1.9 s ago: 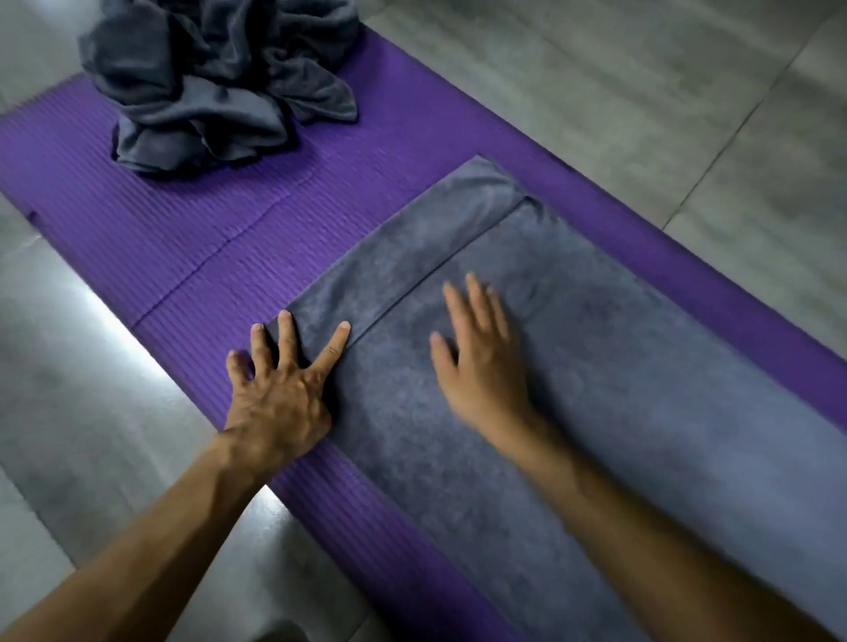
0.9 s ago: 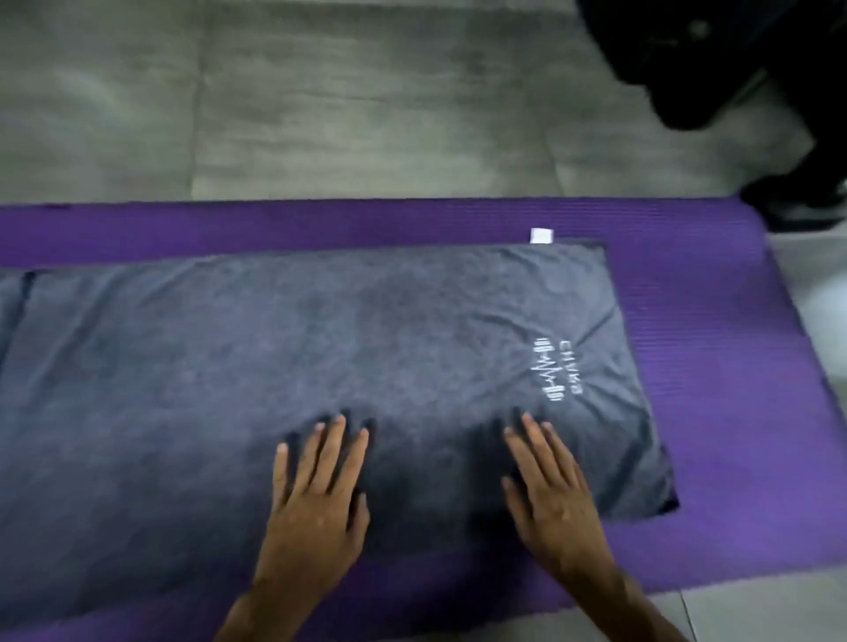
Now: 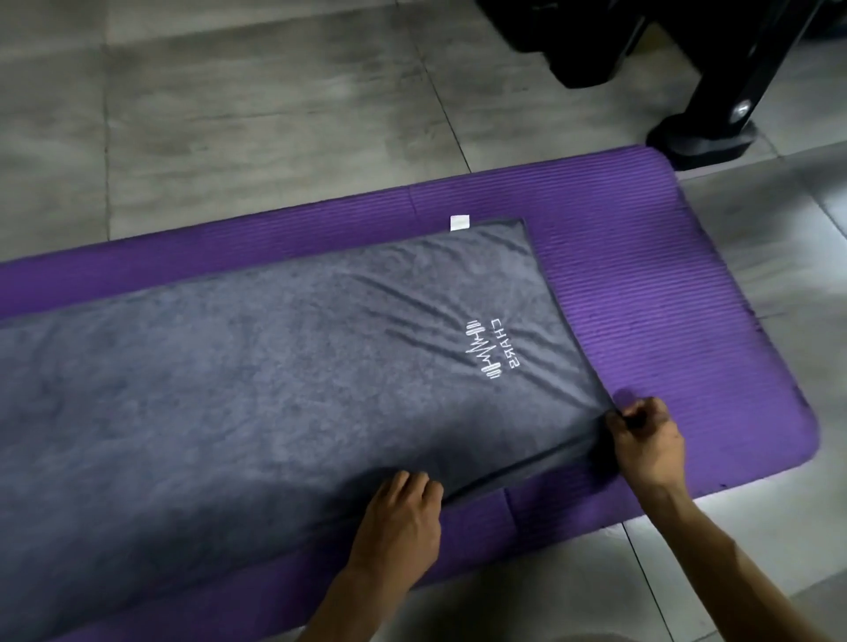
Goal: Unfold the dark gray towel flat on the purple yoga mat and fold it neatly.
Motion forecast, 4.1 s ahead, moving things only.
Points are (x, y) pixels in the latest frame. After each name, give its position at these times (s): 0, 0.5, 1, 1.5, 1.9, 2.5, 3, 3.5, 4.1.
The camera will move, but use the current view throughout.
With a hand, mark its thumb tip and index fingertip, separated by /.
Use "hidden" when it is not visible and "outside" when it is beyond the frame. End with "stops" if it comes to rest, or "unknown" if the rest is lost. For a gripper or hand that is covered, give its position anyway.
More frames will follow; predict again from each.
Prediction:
dark gray towel with white logo: (265, 410) (282, 410) (282, 410) (282, 410) (241, 394) (193, 401) (278, 423) (332, 405) (364, 405)
left hand: (427, 531)/(431, 527) (450, 541)/(471, 522) (460, 566)/(458, 506) (278, 515)/(286, 501) outside outside (258, 552)/(259, 548) (335, 543)/(340, 530) (282, 515)/(280, 517)
right hand: (610, 417)/(626, 420) (455, 351)/(457, 322) (486, 409)/(485, 366) (360, 478)/(365, 450) (103, 558)/(97, 530) (26, 470)/(28, 444) (160, 347)/(163, 317) (267, 292)/(273, 270) (306, 319)/(308, 286)

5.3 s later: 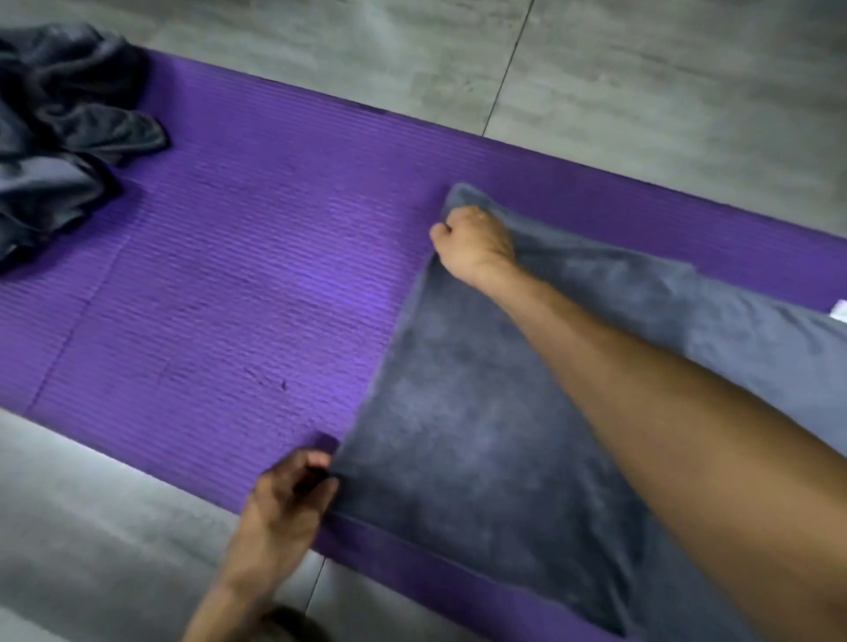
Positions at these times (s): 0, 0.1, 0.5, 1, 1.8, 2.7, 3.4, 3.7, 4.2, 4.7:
dark gray towel with white logo: (569, 437) (538, 435) (524, 409) (541, 414) (615, 442) (591, 433) (591, 433) (591, 433) (604, 448) (694, 401)
left hand: (333, 479)/(332, 461) (284, 468)/(281, 450) (534, 541)/(508, 514) (586, 641)/(584, 592) outside (525, 253)/(504, 214) (510, 389)/(479, 340) (445, 483)/(406, 432) (397, 503)/(416, 509) (478, 280)/(493, 300)
right hand: (432, 222)/(442, 238) (394, 218)/(399, 238) (583, 299)/(596, 273) (633, 263)/(634, 237) outside (734, 380)/(766, 339) (727, 374)/(765, 332) (757, 460)/(821, 435) outside outside

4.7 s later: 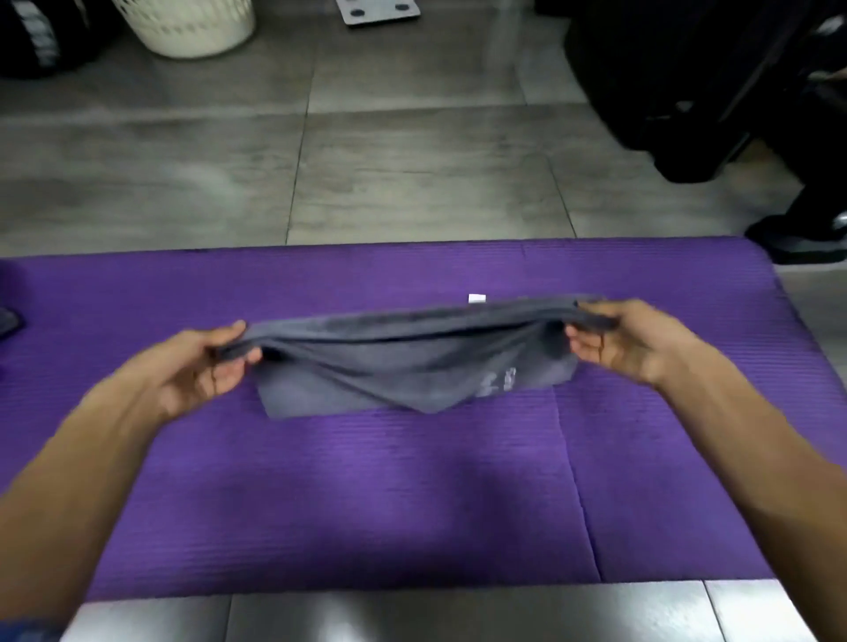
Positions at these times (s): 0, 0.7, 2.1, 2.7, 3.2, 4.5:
dark gray towel with white logo: (417, 355) (420, 314) (423, 386) (432, 447) (432, 450) (433, 431)
left hand: (246, 328)/(253, 335) (268, 376)/(270, 373) (303, 520)/(329, 459) (301, 525)/(323, 513) (312, 444)/(319, 434) (285, 382)/(293, 370)
right hand: (565, 308)/(571, 308) (595, 355)/(589, 347) (554, 472)/(541, 430) (578, 533)/(562, 489) (553, 424)/(552, 417) (558, 366)/(562, 350)

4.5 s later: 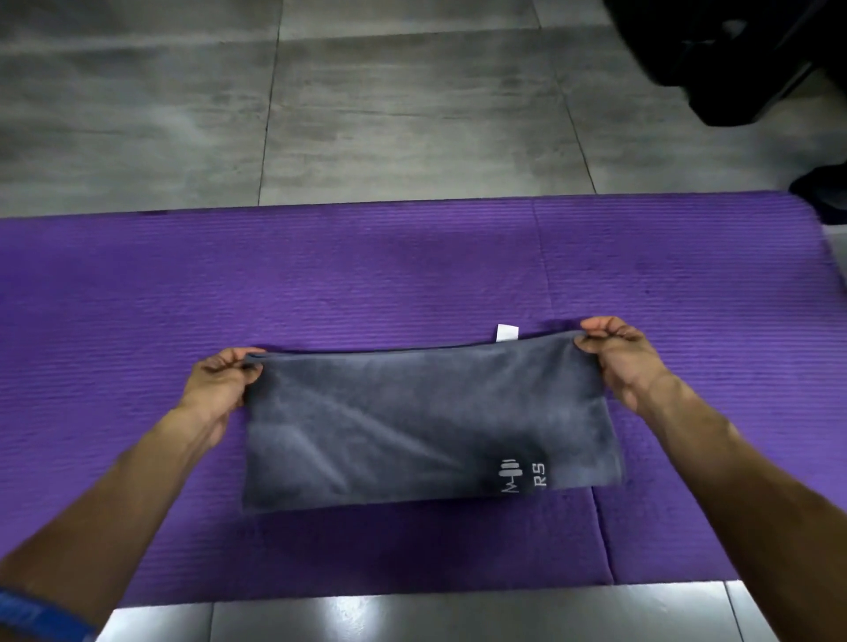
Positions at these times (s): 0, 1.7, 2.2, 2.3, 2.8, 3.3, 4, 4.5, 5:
dark gray towel with white logo: (430, 421) (423, 416) (423, 416) (423, 416) (423, 416) (462, 414) (507, 410) (521, 420) (519, 423)
left hand: (261, 369)/(269, 355) (323, 410)/(316, 368) (358, 441)/(334, 385) (360, 439)/(344, 396) (307, 445)/(274, 408) (370, 420)/(349, 390) (456, 507)/(425, 435) (470, 508)/(469, 453) (462, 426)/(456, 367)
right hand: (573, 347)/(579, 330) (453, 455)/(454, 396) (465, 454)/(472, 409) (459, 450)/(472, 405) (456, 462)/(458, 415) (418, 405)/(415, 392) (567, 388)/(555, 359) (586, 387)/(578, 377) (571, 407)/(572, 380)

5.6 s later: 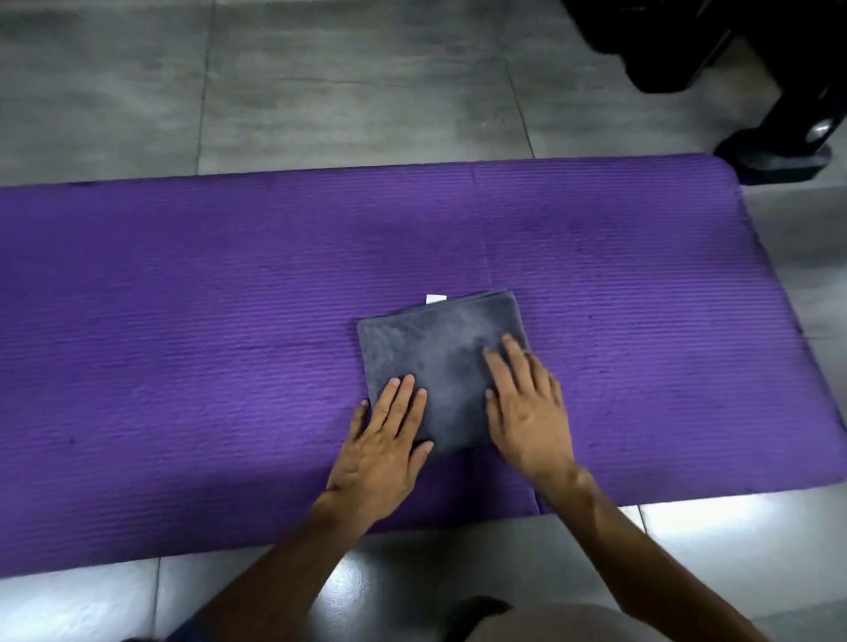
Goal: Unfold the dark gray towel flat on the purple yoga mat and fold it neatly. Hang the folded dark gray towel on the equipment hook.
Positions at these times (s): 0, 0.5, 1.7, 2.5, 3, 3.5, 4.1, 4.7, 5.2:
dark gray towel with white logo: (447, 373) (457, 363) hidden hidden hidden hidden hidden outside outside
left hand: (429, 444)/(417, 394) (407, 431)/(430, 397) unknown
right hand: (492, 400)/(492, 362) (418, 463)/(432, 396) unknown

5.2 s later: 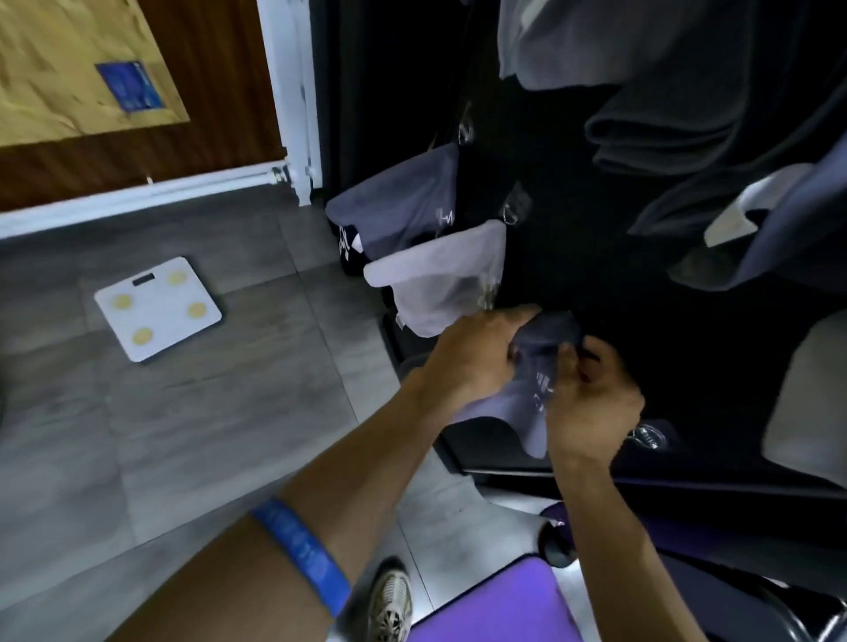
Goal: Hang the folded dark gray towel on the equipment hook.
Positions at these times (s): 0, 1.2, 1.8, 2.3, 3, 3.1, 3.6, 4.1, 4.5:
dark gray towel with white logo: (527, 381) (493, 383) stops
left hand: (513, 349)/(532, 320) (420, 399)/(414, 345) (335, 489)/(317, 420) outside/(173, 580) unknown
right hand: (571, 345)/(572, 350) (548, 321)/(553, 340) (495, 334)/(527, 379) outside unknown

